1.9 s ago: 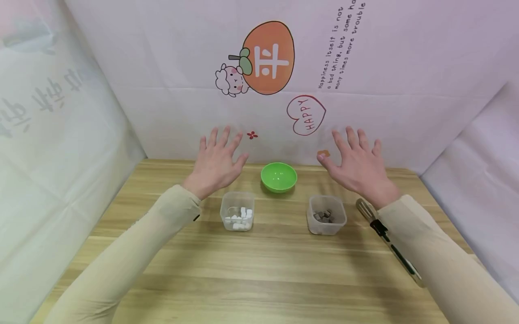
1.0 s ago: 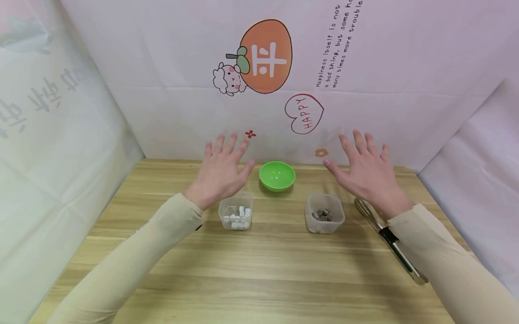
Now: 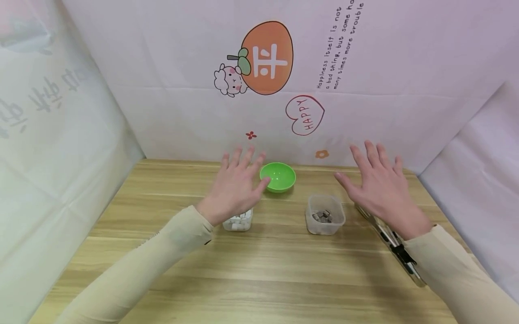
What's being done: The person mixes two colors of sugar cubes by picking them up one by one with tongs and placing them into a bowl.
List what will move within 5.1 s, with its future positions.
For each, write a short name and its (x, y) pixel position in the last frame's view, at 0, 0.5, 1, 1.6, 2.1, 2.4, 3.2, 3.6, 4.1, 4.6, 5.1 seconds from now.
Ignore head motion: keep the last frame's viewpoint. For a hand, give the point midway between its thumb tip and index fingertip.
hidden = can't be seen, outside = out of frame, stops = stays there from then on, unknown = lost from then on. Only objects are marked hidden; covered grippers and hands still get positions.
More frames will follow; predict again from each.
left hand: (272, 166) (280, 172) (289, 181) (297, 190) (307, 201) (309, 206) (316, 209) (315, 211) (317, 213) (322, 217) (323, 217)
right hand: (350, 159) (358, 166) (365, 175) (374, 189) (384, 201) (387, 210) (393, 226) (398, 232) (401, 238) (398, 245) (398, 244)

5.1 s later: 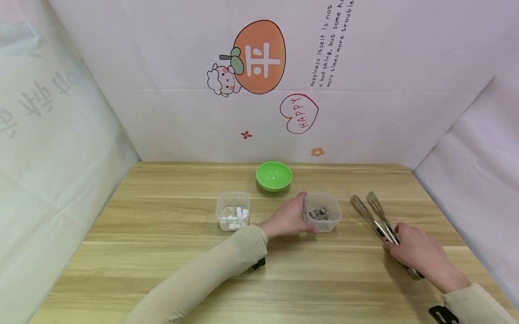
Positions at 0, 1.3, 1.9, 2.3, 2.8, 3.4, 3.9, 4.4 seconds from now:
metal tongs with dark grips: (389, 235) (388, 235) (389, 235) (389, 229) (389, 216) (396, 204) (401, 196) (403, 191)
right hand: (394, 239) (396, 242) (397, 243) (400, 239) (408, 218) (415, 192) (418, 183) (415, 179)

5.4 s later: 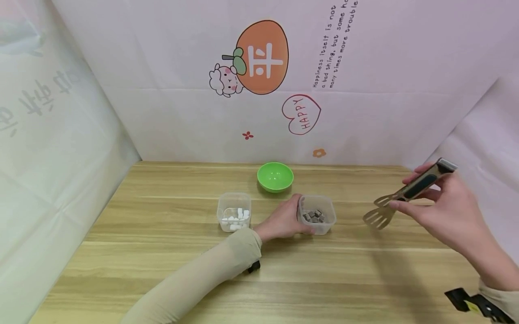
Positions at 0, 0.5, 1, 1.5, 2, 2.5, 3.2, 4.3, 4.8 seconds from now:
metal tongs with dark grips: (410, 192) (401, 194) (398, 191) (391, 191) (383, 185) (369, 183) (347, 185) (330, 193) (325, 195)
right hand: (409, 190) (392, 198) (393, 192) (384, 192) (378, 186) (365, 185) (347, 186) (332, 190) (327, 192)

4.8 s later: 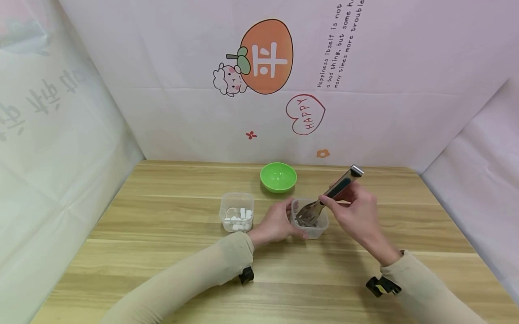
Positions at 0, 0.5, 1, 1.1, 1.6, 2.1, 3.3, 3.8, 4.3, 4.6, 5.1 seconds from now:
metal tongs with dark grips: (328, 196) (324, 196) (326, 196) (326, 196) (324, 196) (328, 194) (345, 183) (345, 173) (332, 154) (320, 148) (308, 147)
brown sugar cube: hidden hidden hidden hidden hidden hidden (305, 207) (304, 201) (294, 184) (289, 178) (284, 177)
right hand: (331, 193) (326, 195) (327, 196) (327, 196) (325, 195) (329, 192) (345, 182) (345, 171) (330, 152) (321, 144) (309, 143)

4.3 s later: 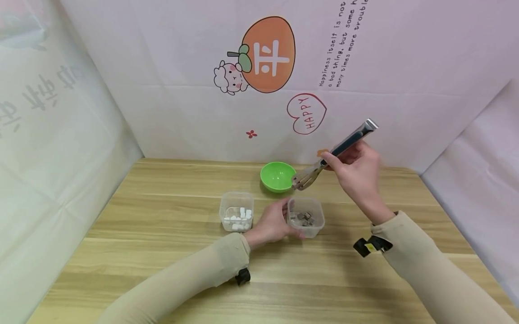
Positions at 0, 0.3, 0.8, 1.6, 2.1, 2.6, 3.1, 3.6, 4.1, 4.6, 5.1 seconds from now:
metal tongs with dark grips: (334, 154) (322, 148) (309, 147) (309, 148) (332, 148) (336, 169) (326, 185) (318, 189) stops
brown sugar cube: (295, 184) (290, 177) (285, 177) (272, 183) stops
right hand: (332, 152) (323, 144) (310, 143) (311, 145) (331, 146) (334, 170) (329, 187) (321, 191) (317, 192) stops

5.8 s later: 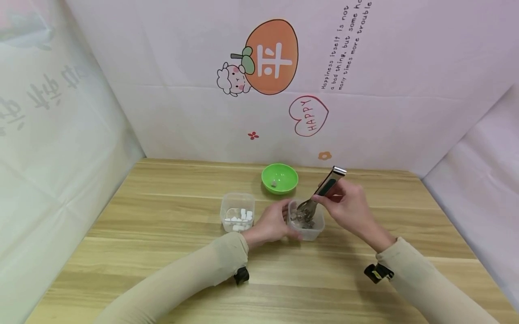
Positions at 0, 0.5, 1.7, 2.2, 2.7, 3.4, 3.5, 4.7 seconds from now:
metal tongs with dark grips: (320, 193) (321, 193) (324, 191) (336, 179) (330, 158) (304, 151) (304, 151) (336, 165)
brown sugar cube: hidden hidden hidden (303, 206) (295, 185) (282, 179) (282, 179) (282, 186)
right hand: (322, 195) (321, 195) (327, 192) (337, 179) (329, 154) (306, 149) (306, 150) (339, 161)

